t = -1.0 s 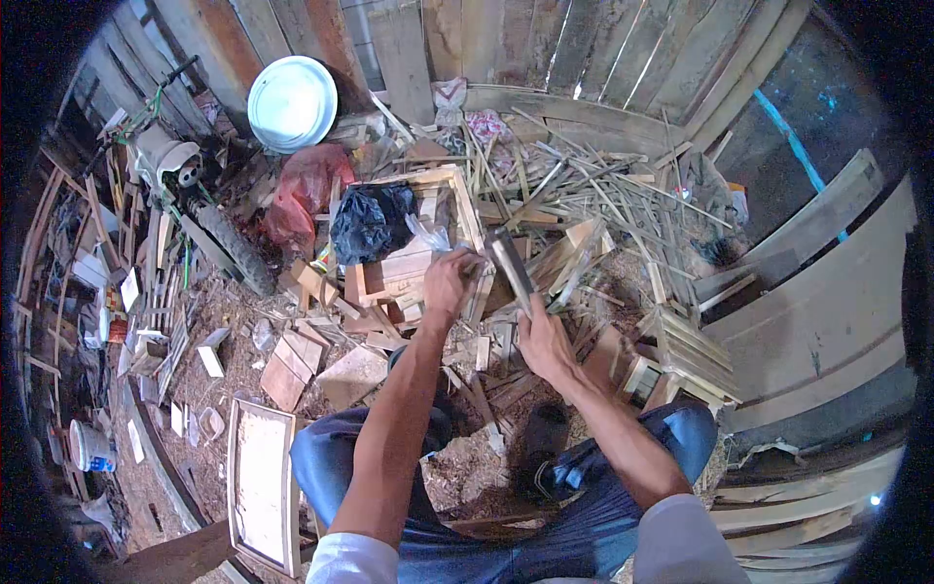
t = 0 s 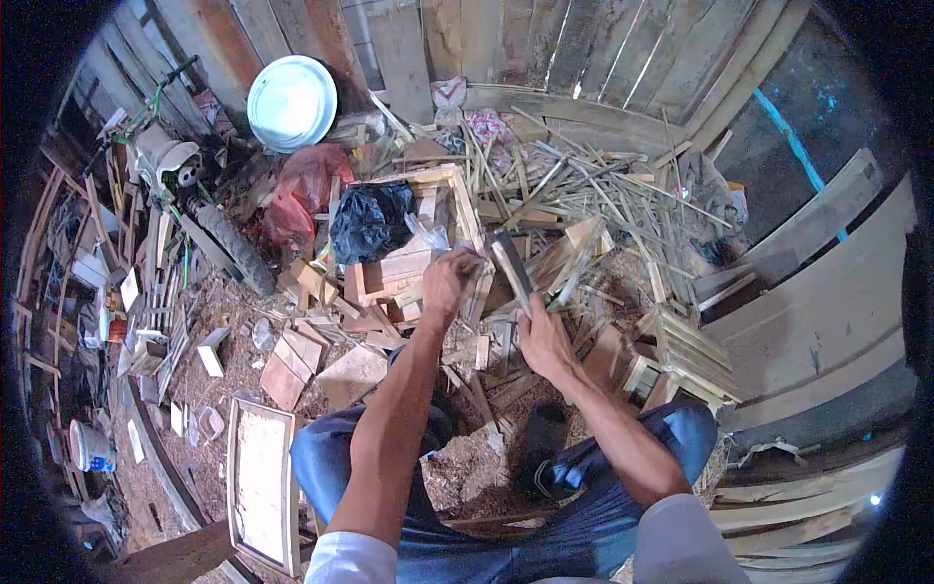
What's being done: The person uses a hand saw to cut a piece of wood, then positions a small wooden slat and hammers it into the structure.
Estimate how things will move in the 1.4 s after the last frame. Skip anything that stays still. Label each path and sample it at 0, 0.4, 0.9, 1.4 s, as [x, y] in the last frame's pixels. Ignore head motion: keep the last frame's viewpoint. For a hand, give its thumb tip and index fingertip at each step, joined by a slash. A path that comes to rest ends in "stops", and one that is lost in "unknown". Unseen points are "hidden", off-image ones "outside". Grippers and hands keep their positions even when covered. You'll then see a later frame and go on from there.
hammer with wooden handle: [518, 283] [529, 266] [517, 276] [509, 276]
right hand: [522, 313]/[532, 304] [528, 288]/[538, 282] [516, 296]/[526, 292] [513, 297]/[525, 294]

